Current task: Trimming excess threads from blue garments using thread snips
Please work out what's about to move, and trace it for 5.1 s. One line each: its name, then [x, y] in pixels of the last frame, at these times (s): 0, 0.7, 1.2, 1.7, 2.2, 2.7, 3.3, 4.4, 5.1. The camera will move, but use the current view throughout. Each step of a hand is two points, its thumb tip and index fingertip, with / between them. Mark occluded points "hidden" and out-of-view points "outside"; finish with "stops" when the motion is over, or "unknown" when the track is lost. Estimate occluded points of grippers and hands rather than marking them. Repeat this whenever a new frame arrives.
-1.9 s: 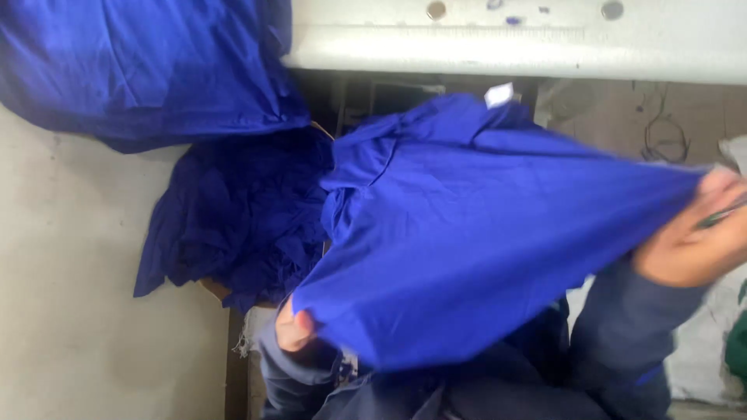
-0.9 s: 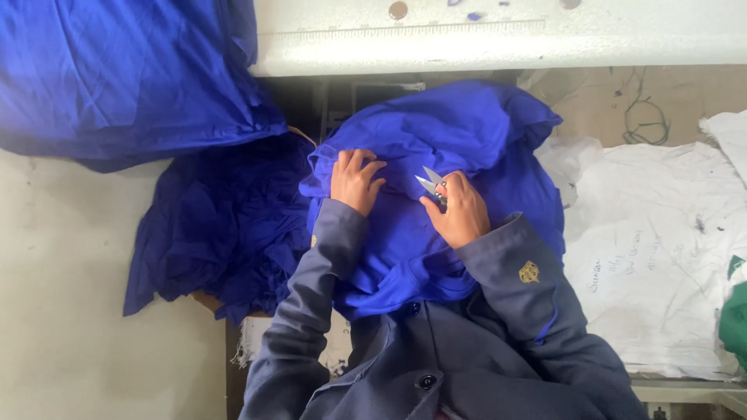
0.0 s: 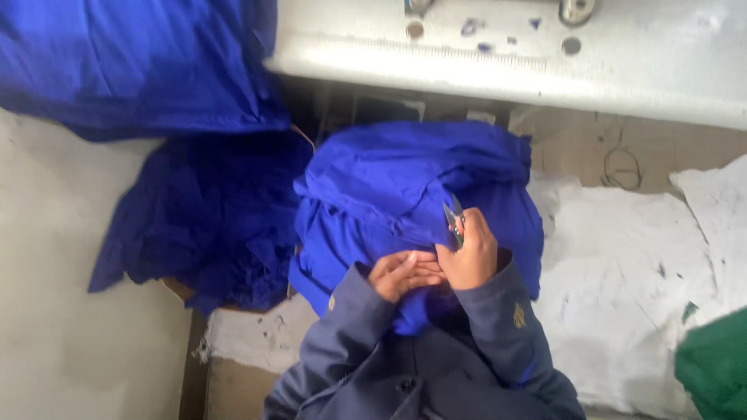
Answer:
green-handled thread snips: [455, 222] [432, 262] [421, 267] [425, 267] [427, 279] [425, 268] stops
left hand: [412, 253]/[427, 252] [388, 253]/[381, 247] [399, 265]/[390, 252] [400, 265]/[391, 252] [400, 264]/[393, 255] [397, 268]/[385, 258] [409, 274]/[397, 265] [423, 280]/[409, 266] [429, 284]/[416, 267]
right hand: [451, 227]/[457, 234] [420, 271]/[444, 275] [405, 276]/[438, 281] [415, 272]/[441, 281] [418, 275]/[436, 285] [412, 278]/[441, 283] [414, 277]/[441, 281] [418, 281]/[446, 287] [417, 277]/[442, 281]

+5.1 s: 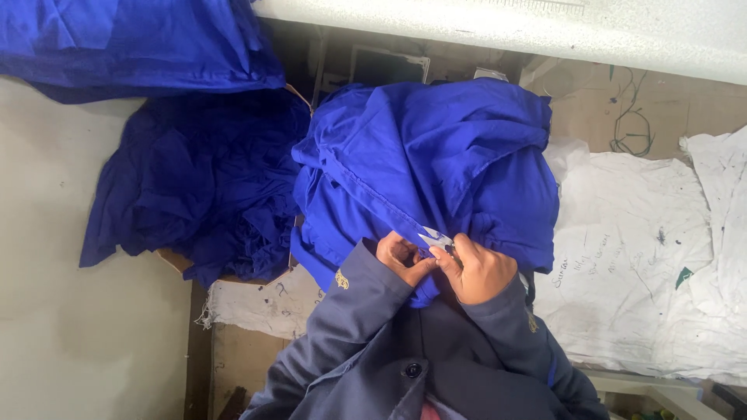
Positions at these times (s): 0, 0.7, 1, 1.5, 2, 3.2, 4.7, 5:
green-handled thread snips: [444, 243] [459, 259] [452, 256] [457, 250] [452, 262] [441, 244] [493, 261] [584, 241]
left hand: [443, 260]/[429, 242] [441, 260]/[428, 242] [444, 259]/[433, 244] [447, 260]/[438, 246] [428, 252]/[423, 247] [442, 259]/[429, 249] [394, 214]/[386, 196] [383, 195]/[374, 184]
right hand: [433, 255]/[459, 259] [450, 268]/[477, 275] [436, 264]/[468, 273] [444, 260]/[470, 273] [434, 271]/[466, 274] [429, 255]/[458, 262] [470, 273]/[489, 269] [570, 238]/[588, 242]

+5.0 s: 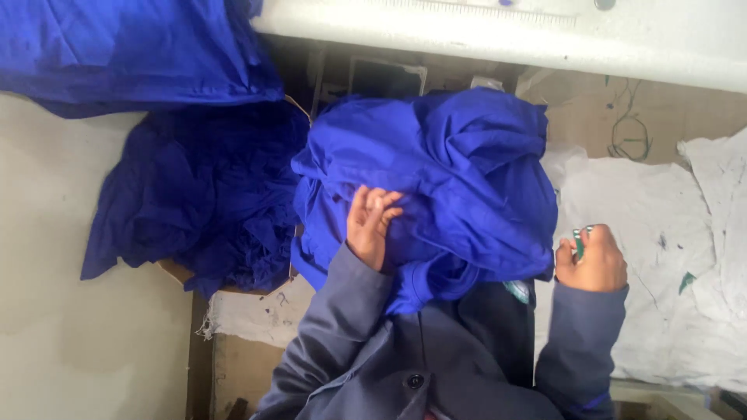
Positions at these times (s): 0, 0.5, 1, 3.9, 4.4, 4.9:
green-handled thread snips: [579, 243] [498, 174] [477, 180] hidden hidden hidden
blue T-shirt: [423, 163] [425, 156] [421, 150] hidden [650, 85] [650, 85]
blue T-shirt: hidden hidden hidden [260, 187] [225, 167] [468, 174]
left hand: [378, 201]/[370, 190] [387, 201]/[372, 185] [334, 174]/[331, 169] [281, 177]/[287, 180] [323, 169]/[334, 173] [341, 212]/[342, 182]
right hand: [565, 240]/[583, 244] [482, 172]/[495, 185] [458, 185]/[483, 194] unknown

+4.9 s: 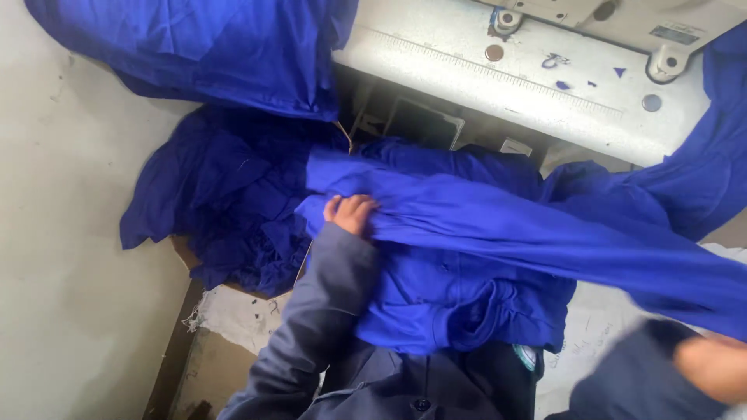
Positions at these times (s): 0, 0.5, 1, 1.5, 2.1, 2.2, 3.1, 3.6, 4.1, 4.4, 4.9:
green-handled thread snips: hidden [744, 391] [703, 343] [479, 303] [432, 313] [413, 319] [406, 314] [619, 411] outside [616, 317] [464, 289]
blue T-shirt: [502, 228] [477, 237] [479, 236] [482, 238] [478, 243] [479, 245] [471, 245] [482, 277] [487, 270] [476, 262] [500, 282]
left hand: [376, 236]/[384, 208] [415, 259]/[394, 247] [405, 254]/[384, 256] [391, 242]/[390, 260] [373, 274]/[384, 291] [379, 289]/[388, 309] [390, 302]/[393, 326] [410, 296]/[419, 320] [369, 151]/[367, 156] [405, 351]/[423, 347] [409, 267]/[406, 254]
right hand: [723, 340]/[738, 358] [737, 362]/[733, 386] [665, 316]/[691, 330] [455, 288]/[470, 295] [455, 317]/[440, 340] [430, 314]/[424, 344] [413, 314]/[421, 346] [544, 337]/[577, 349] outside [593, 296]/[573, 279] [422, 292]/[455, 297]

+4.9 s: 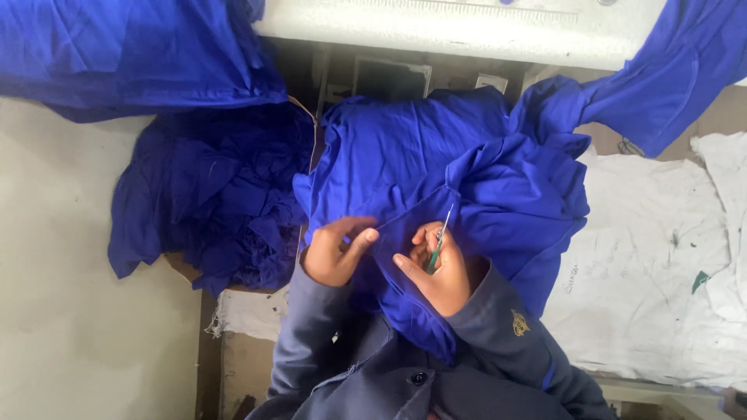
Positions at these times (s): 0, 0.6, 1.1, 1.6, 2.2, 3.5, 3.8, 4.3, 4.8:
green-handled thread snips: [439, 243] [398, 289] [384, 273] [386, 276] [601, 236] [441, 161] [403, 255] [406, 249] [409, 248]
blue T-shirt: [473, 228] [469, 219] [463, 218] [462, 220] [458, 232] [388, 184] [394, 192] [394, 190] [388, 189]
left hand: [378, 233]/[374, 220] [344, 261]/[352, 274] [358, 276]/[366, 284] [362, 288]/[368, 292] [363, 275]/[365, 278] [309, 218]/[294, 217] [360, 230]/[346, 217] [380, 241]/[366, 222] [375, 243]/[365, 231]
right hand: [398, 255]/[431, 253] [424, 298]/[410, 314] [395, 267]/[401, 300] [393, 268]/[404, 303] [562, 232]/[565, 254] [433, 178]/[447, 164] [399, 261]/[414, 268] [388, 264]/[423, 257] [395, 259]/[426, 259]

